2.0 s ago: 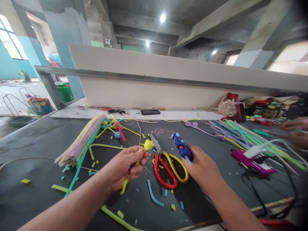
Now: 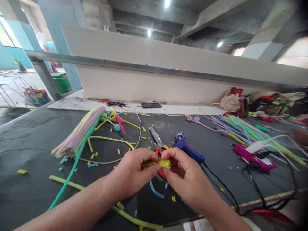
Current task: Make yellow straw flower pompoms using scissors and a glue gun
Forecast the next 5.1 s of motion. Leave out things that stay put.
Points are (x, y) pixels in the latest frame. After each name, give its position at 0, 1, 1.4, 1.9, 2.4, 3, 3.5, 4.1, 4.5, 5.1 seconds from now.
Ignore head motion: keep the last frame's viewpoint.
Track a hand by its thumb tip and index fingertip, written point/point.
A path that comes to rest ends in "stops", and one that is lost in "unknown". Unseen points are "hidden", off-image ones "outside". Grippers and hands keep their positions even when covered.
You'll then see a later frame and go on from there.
yellow pipe-cleaner flower with stem: (165, 164) (163, 165) (163, 165) (163, 167) (163, 168) (162, 172) (162, 174) (160, 175) (161, 169) (161, 169)
left hand: (159, 166)/(160, 168) (156, 170)/(157, 168) (156, 171)/(158, 169) (155, 173)/(158, 171) (155, 172)/(155, 175) (156, 176)/(160, 171) (154, 176)/(156, 178) (152, 178)/(153, 180) (154, 173)/(154, 172) (154, 172)/(155, 172)
right hand: (161, 168)/(163, 163) (162, 167)/(163, 162) (158, 165)/(162, 164) (160, 170)/(161, 166) (159, 173)/(160, 167) (164, 171)/(163, 168) (160, 172)/(162, 170) (156, 173)/(160, 172) (159, 169)/(161, 166) (157, 168)/(162, 166)

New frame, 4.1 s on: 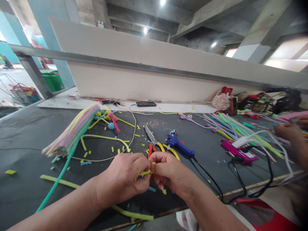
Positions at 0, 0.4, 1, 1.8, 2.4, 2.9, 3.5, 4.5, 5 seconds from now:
yellow pipe-cleaner flower with stem: (151, 169) (152, 164) (153, 163) (148, 149) (151, 155) (157, 163) (158, 156) (155, 153) (155, 152)
left hand: (144, 172)/(144, 174) (146, 167)/(146, 166) (146, 167)/(147, 167) (146, 152)/(143, 155) (149, 154)/(144, 157) (151, 163)/(148, 164) (148, 161)/(147, 160) (145, 161)/(150, 162) (147, 162)/(149, 166)
right hand: (147, 167)/(151, 167) (150, 163)/(152, 161) (148, 163)/(153, 161) (157, 146)/(153, 141) (153, 159)/(149, 154) (155, 165)/(153, 165) (149, 156)/(154, 158) (148, 152)/(153, 154) (150, 154)/(155, 155)

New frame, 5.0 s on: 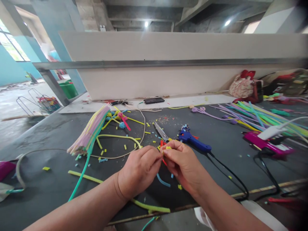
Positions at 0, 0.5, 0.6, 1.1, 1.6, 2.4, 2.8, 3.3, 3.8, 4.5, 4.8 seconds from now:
yellow pipe-cleaner flower with stem: (167, 149) (169, 152) (170, 153) (164, 147) (155, 128) (164, 146) (163, 149) (162, 147) (162, 149) (157, 141) (161, 141)
left hand: (160, 159)/(162, 163) (159, 158)/(159, 162) (160, 159)/(160, 164) (157, 153)/(157, 153) (153, 134)/(151, 138) (162, 150)/(162, 151) (161, 150)/(159, 155) (160, 149)/(158, 152) (160, 151)/(159, 154) (157, 145)/(157, 150) (158, 141)/(158, 150)
right hand: (162, 150)/(167, 152) (163, 155)/(166, 154) (163, 156)/(166, 154) (168, 146)/(161, 138) (181, 134)/(169, 130) (167, 146)/(164, 143) (166, 148)/(160, 144) (164, 148)/(157, 141) (172, 147)/(160, 139) (163, 145)/(155, 140) (160, 146)/(155, 140)

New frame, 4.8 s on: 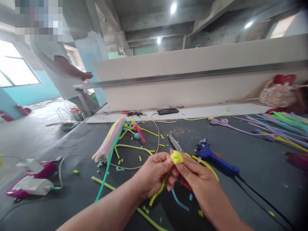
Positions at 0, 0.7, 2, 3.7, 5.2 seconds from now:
yellow pipe-cleaner flower with stem: (177, 157) (188, 151) (196, 143) (192, 145) (227, 134)
pink pipe-cleaner flowers: (138, 128) (138, 128) (138, 128) hidden (151, 148)
left hand: (173, 157)/(173, 167) (180, 168)/(180, 167) (148, 129)/(149, 123) unknown
right hand: (175, 163)/(170, 155) (184, 156)/(181, 157) (196, 152)/(193, 154) (193, 153)/(190, 155) (226, 141)/(229, 142)

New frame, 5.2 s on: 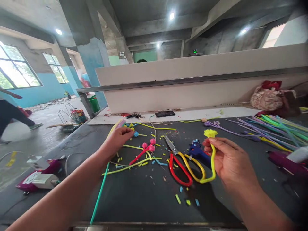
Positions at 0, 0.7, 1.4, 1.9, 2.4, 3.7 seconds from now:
yellow pipe-cleaner flower with stem: (210, 133) (177, 153) (166, 174) (168, 166) (162, 169) (161, 170)
left hand: (135, 132)/(133, 135) (165, 171)/(164, 166) (165, 181)/(162, 177) (164, 179)/(169, 181) (162, 178)/(158, 181) (154, 179)/(157, 180)
right hand: (209, 139)/(212, 140) (175, 162)/(177, 164) (165, 179)/(161, 178) (165, 174)/(162, 172) (159, 179)/(151, 177) (159, 173)/(157, 167)

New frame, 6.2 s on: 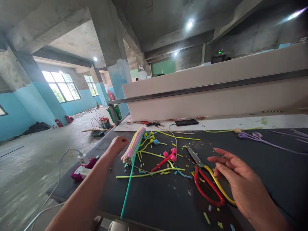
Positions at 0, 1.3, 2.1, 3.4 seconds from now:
bundle of pastel pipe cleaners: (134, 145) (125, 145) (127, 147) (130, 148)
right hand: (214, 163)/(214, 152) (197, 167)/(199, 160) (178, 176)/(173, 175) (136, 156)/(139, 157)

